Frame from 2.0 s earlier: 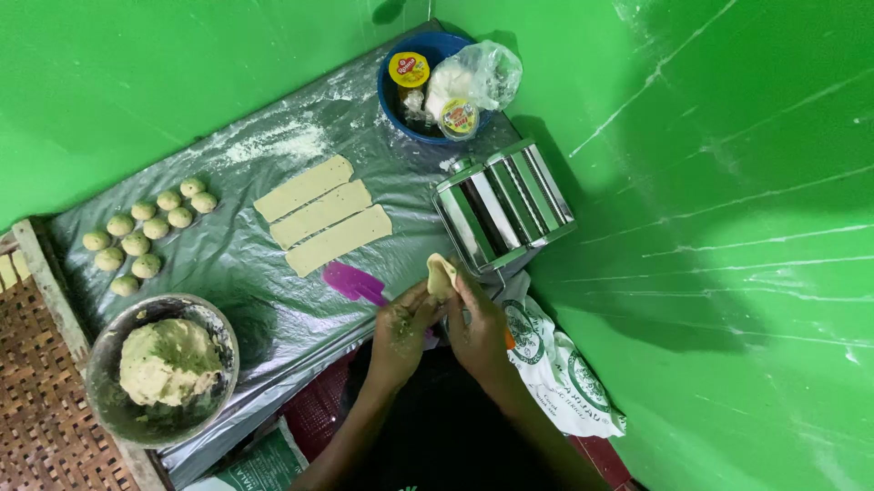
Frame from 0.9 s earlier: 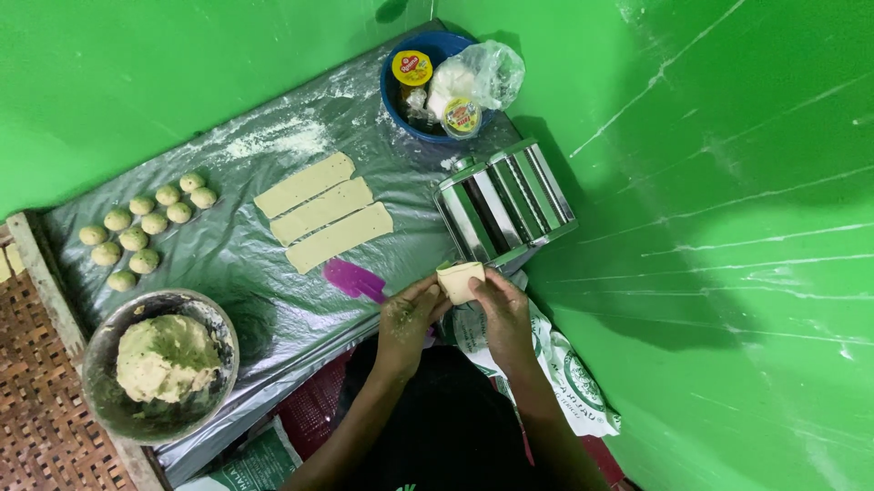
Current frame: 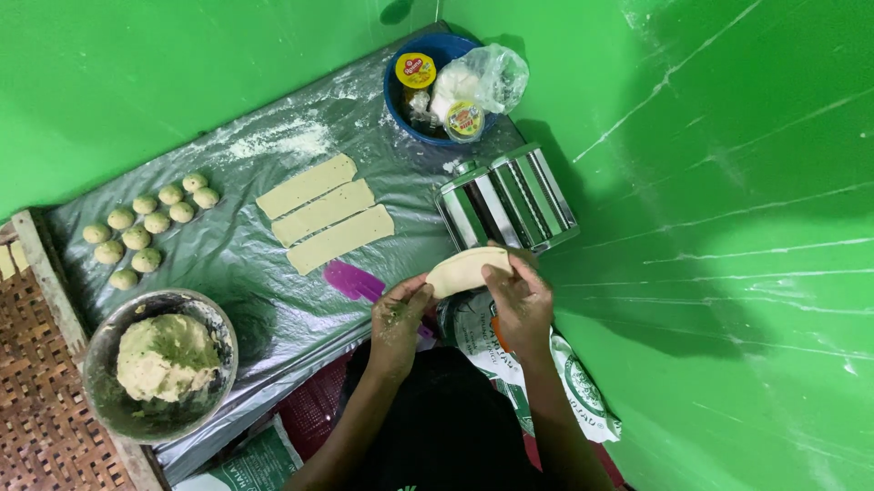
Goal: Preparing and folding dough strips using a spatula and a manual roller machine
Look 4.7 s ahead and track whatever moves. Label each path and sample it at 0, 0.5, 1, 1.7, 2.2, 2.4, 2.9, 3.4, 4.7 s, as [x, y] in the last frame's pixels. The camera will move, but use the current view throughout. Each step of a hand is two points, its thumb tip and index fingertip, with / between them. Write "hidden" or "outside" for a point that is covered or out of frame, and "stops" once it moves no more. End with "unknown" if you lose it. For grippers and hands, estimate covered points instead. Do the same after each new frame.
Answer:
flat dough strip: [467, 269] [453, 272] [446, 266] [456, 282] [456, 287] [465, 278] [472, 285] [492, 248] [503, 232]
roller crank with orange handle: [500, 333] [500, 333] [500, 333] [500, 333] [500, 333] [500, 333] [500, 333] [500, 333] [479, 335]
left hand: [429, 290]/[430, 276] [444, 287]/[442, 274] [438, 285]/[435, 276] [440, 283]/[438, 273] [450, 286]/[454, 295] [465, 292]/[460, 287] [461, 279]/[461, 278] [464, 247]/[464, 237] [511, 245]/[499, 208]
right hand: [474, 267]/[494, 247] [460, 284]/[463, 268] [444, 292]/[440, 284] [465, 284]/[472, 273] [466, 283]/[469, 272] [478, 279]/[477, 265] [485, 276]/[479, 276] [503, 239]/[506, 238] [459, 339]/[471, 345]

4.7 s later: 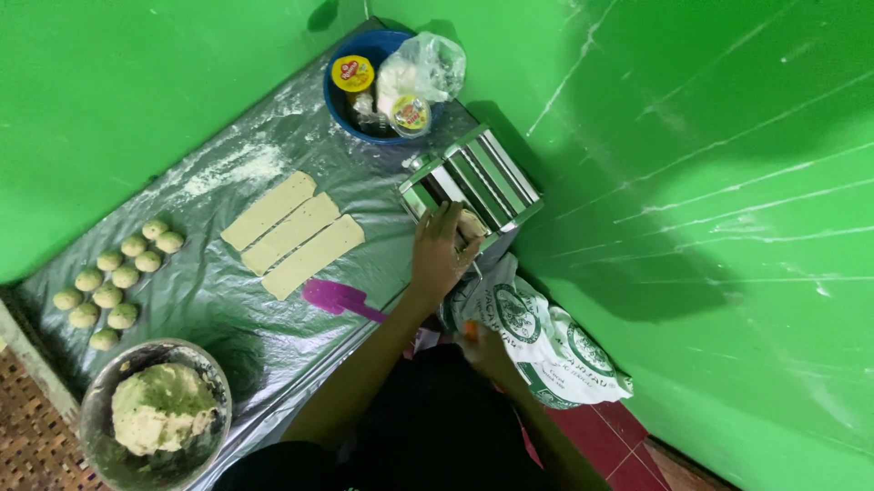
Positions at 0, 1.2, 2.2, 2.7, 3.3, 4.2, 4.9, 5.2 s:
flat dough strip: [470, 226] [465, 236] [457, 234] [456, 234] [455, 229] [415, 260] [397, 261] [379, 279]
roller crank with orange handle: [470, 331] [553, 286] [465, 350] [547, 291] [502, 290] [554, 282] [529, 283] [529, 283]
left hand: [480, 238]/[461, 204] [442, 221]/[442, 234] [433, 220]/[429, 229] [440, 214]/[419, 231] [441, 211]/[416, 231] [397, 257]/[397, 251] [374, 252]/[374, 251] [397, 259]/[398, 258]
right hand: [453, 338]/[466, 341] [539, 292]/[552, 299] [454, 358]/[466, 365] [530, 298]/[546, 309] [492, 291]/[498, 304] [536, 290]/[556, 304] [481, 302]/[478, 306] [440, 283]/[432, 293]

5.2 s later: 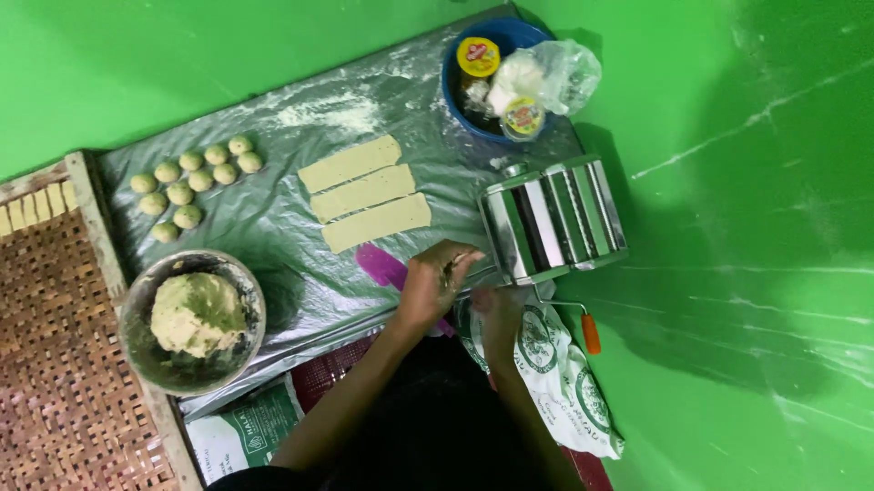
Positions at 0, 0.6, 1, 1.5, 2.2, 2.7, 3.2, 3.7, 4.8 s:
flat dough strip: [452, 270] [402, 258] [400, 257] [402, 250] [401, 249] [401, 244] [401, 242] [398, 241] [392, 244]
purple spatula: [393, 276] [393, 276] [393, 276] [393, 276] [393, 276] [391, 275] [420, 299] [353, 238] [421, 217]
left hand: [476, 257]/[477, 257] [359, 234]/[359, 240] [341, 244]/[344, 246] [345, 241]/[347, 247] [348, 242]/[351, 249] [359, 250]/[353, 248] [361, 257]/[342, 244] [354, 260]/[330, 248] [371, 267]/[367, 243]
right hand: [490, 289]/[477, 295] [446, 237]/[438, 261] [452, 226]/[449, 247] [448, 217]/[451, 234] [434, 224]/[447, 228] [414, 291]/[429, 274] [473, 316]/[469, 300] [392, 254]/[391, 232] [442, 242]/[446, 236]

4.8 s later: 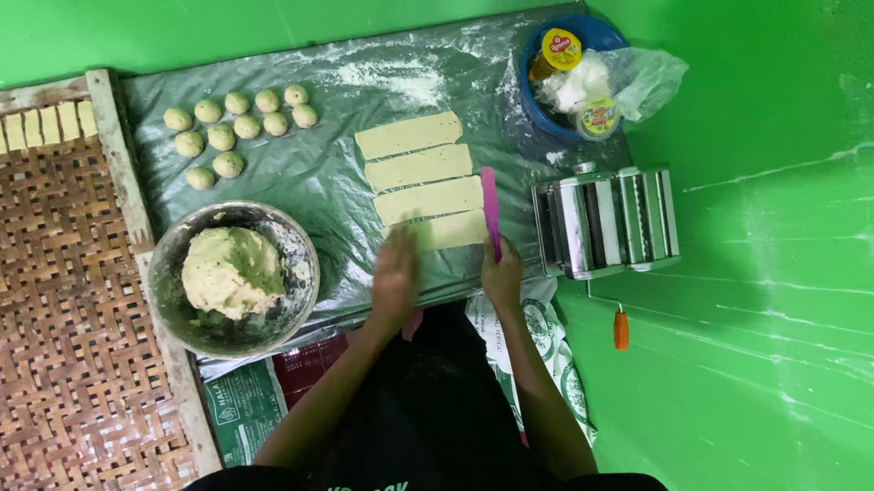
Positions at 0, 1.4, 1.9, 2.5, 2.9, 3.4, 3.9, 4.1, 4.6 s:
purple spatula: [492, 214] [497, 206] [528, 211] [478, 224] [467, 226] [441, 254] [384, 287] stops
left hand: [417, 255]/[419, 230] [450, 271]/[428, 232] [446, 272]/[409, 235] [442, 285]/[418, 238] [444, 289]/[428, 242] [374, 218]/[375, 219] [318, 136]/[311, 116] [325, 127]/[305, 91] [288, 133]/[281, 123]
right hand: [486, 240]/[488, 235] [490, 235]/[499, 237] [504, 239]/[509, 245] [478, 242]/[482, 222] [466, 241]/[469, 227] [443, 273]/[443, 268] [410, 296]/[409, 281] [405, 288]/[404, 274] [404, 290]/[401, 275]

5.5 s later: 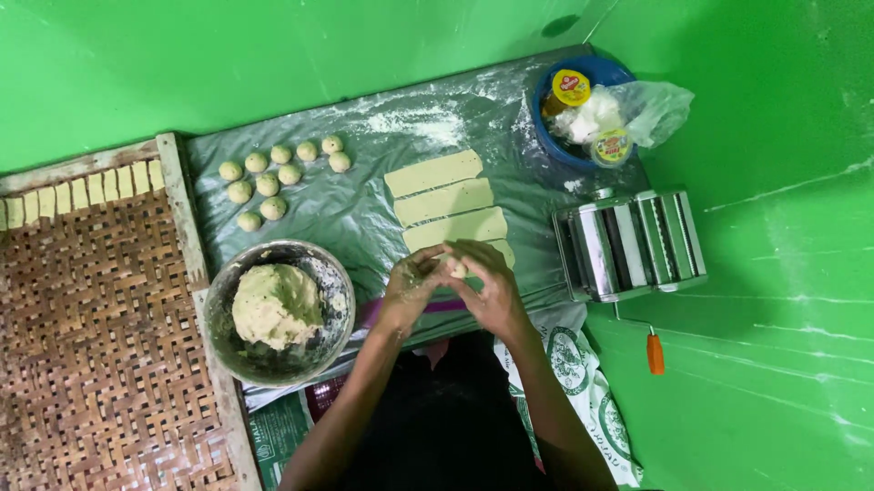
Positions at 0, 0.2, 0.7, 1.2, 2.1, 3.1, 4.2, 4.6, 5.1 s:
small dough ball: [455, 267] [465, 287] [503, 319] [535, 338] [547, 311] [555, 315] [558, 327] [563, 332] [569, 311]
left hand: [457, 263]/[454, 245] [466, 286]/[470, 275] [510, 321]/[509, 316] [539, 326]/[533, 321] [547, 305]/[543, 300] [538, 303]/[530, 301] [556, 317]/[531, 284] [560, 322]/[537, 288] [551, 304]/[540, 286]
right hand: [445, 275]/[444, 250] [450, 299]/[450, 272] [475, 324]/[475, 290] [506, 336]/[502, 301] [537, 309]/[530, 285] [534, 329]/[536, 277] [524, 329]/[516, 300] [525, 333]/[516, 309] [548, 328]/[550, 277]

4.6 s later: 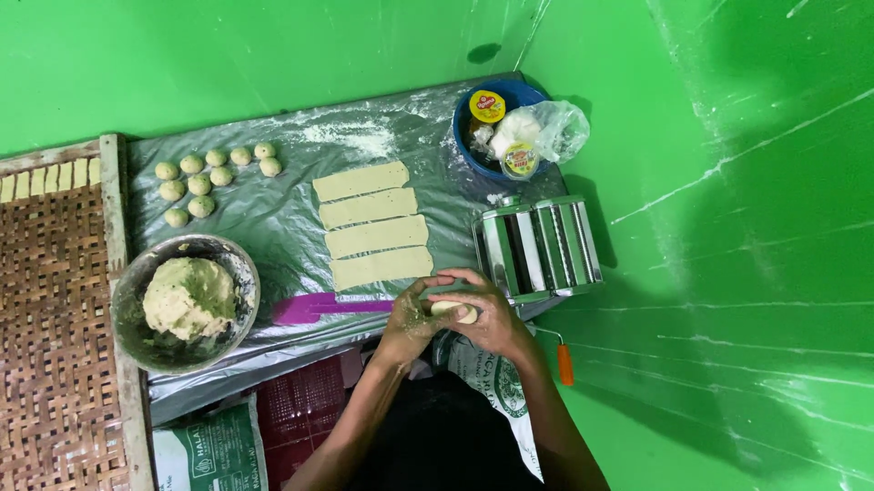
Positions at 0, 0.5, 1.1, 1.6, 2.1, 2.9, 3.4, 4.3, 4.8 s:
small dough ball: [455, 312] [460, 291] [466, 293] [469, 297] [479, 293] [508, 274] [526, 251] [529, 270] [527, 278]
roller crank with orange handle: [564, 363] [564, 363] [564, 363] [564, 363] [564, 363] hidden hidden [555, 361] [497, 366]
left hand: [465, 308]/[453, 279] [457, 290]/[453, 275] [466, 298]/[461, 280] [468, 302]/[463, 285] [469, 295]/[465, 271] [492, 271]/[481, 263] [534, 269]/[528, 236] [534, 284]/[529, 266] [529, 288]/[524, 270]
right hand: [436, 321]/[429, 298] [456, 315]/[460, 266] [471, 303]/[472, 283] [478, 302]/[475, 288] [491, 299]/[492, 281] [525, 275]/[530, 264] [526, 247]/[536, 241] [552, 360]/[559, 345] [489, 358]/[490, 358]

